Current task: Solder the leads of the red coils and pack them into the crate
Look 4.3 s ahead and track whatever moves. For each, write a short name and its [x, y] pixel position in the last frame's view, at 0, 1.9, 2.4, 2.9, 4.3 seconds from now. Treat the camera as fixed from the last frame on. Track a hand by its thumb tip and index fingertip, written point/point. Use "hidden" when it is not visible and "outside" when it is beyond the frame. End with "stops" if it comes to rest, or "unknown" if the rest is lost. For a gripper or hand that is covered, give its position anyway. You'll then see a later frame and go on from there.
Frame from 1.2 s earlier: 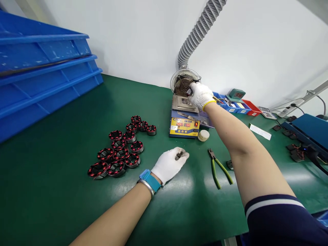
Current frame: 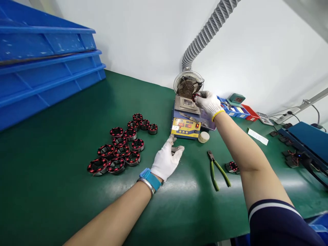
red wire-wound coil: [196, 98] [304, 189] hidden hidden [281, 191]
red wire-wound coil: [153, 128] hidden hidden [179, 151] [178, 157]
right hand: [196, 98]/[197, 96] [291, 182]/[290, 184] unknown

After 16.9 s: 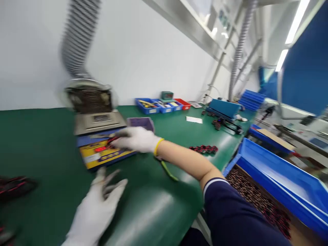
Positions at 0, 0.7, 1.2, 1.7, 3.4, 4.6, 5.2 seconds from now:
red wire-wound coil: hidden [111, 102] [112, 104] [112, 102] [199, 157] stops
red wire-wound coil: [23, 185] [23, 185] [23, 185] [23, 185] [23, 185] [110, 193] [111, 192]

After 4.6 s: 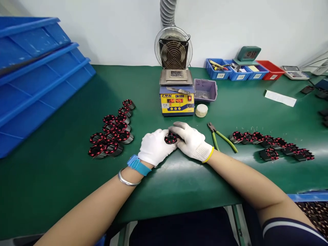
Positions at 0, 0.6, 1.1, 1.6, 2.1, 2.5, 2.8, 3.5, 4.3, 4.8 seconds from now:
red wire-wound coil: [171, 137] [172, 137] [169, 137] [176, 132] [179, 130] [178, 129] [178, 129] [182, 125] [181, 53] [180, 54]
left hand: [176, 141]/[170, 132] [178, 140]/[166, 139] [177, 140]/[166, 138] [175, 138]/[173, 121] [165, 138]/[163, 142] [169, 132]/[169, 137] [151, 124]/[156, 129] [162, 132]/[163, 135] [175, 131]/[177, 132] [176, 131]/[178, 132]
right hand: [179, 140]/[170, 127] [179, 138]/[176, 134] [179, 134]/[178, 132] [174, 136]/[174, 122] [177, 131]/[178, 120] [176, 132]/[178, 120] [177, 131]/[179, 118] [181, 128]/[183, 115] [177, 64]/[175, 56] [177, 64]/[173, 58]

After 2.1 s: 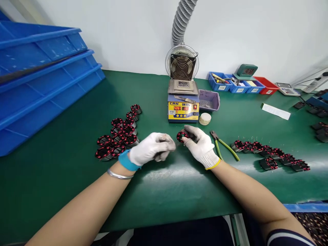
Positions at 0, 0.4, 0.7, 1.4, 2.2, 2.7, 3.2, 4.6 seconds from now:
red wire-wound coil: [183, 137] [183, 136] [183, 136] [188, 132] [187, 66] [186, 67] [174, 93] hidden
left hand: [174, 143]/[171, 147] [177, 138]/[176, 143] [163, 130]/[165, 134] [171, 138]/[171, 140] [181, 138]/[182, 138] [182, 137]/[184, 138] [177, 130]/[174, 123] [179, 137]/[175, 123]
right hand: [184, 138]/[184, 127] [183, 139]/[185, 127] [184, 137]/[186, 126] [188, 135]/[190, 122] [185, 77]/[183, 70] [185, 77]/[182, 71] [168, 90]/[170, 84] unknown

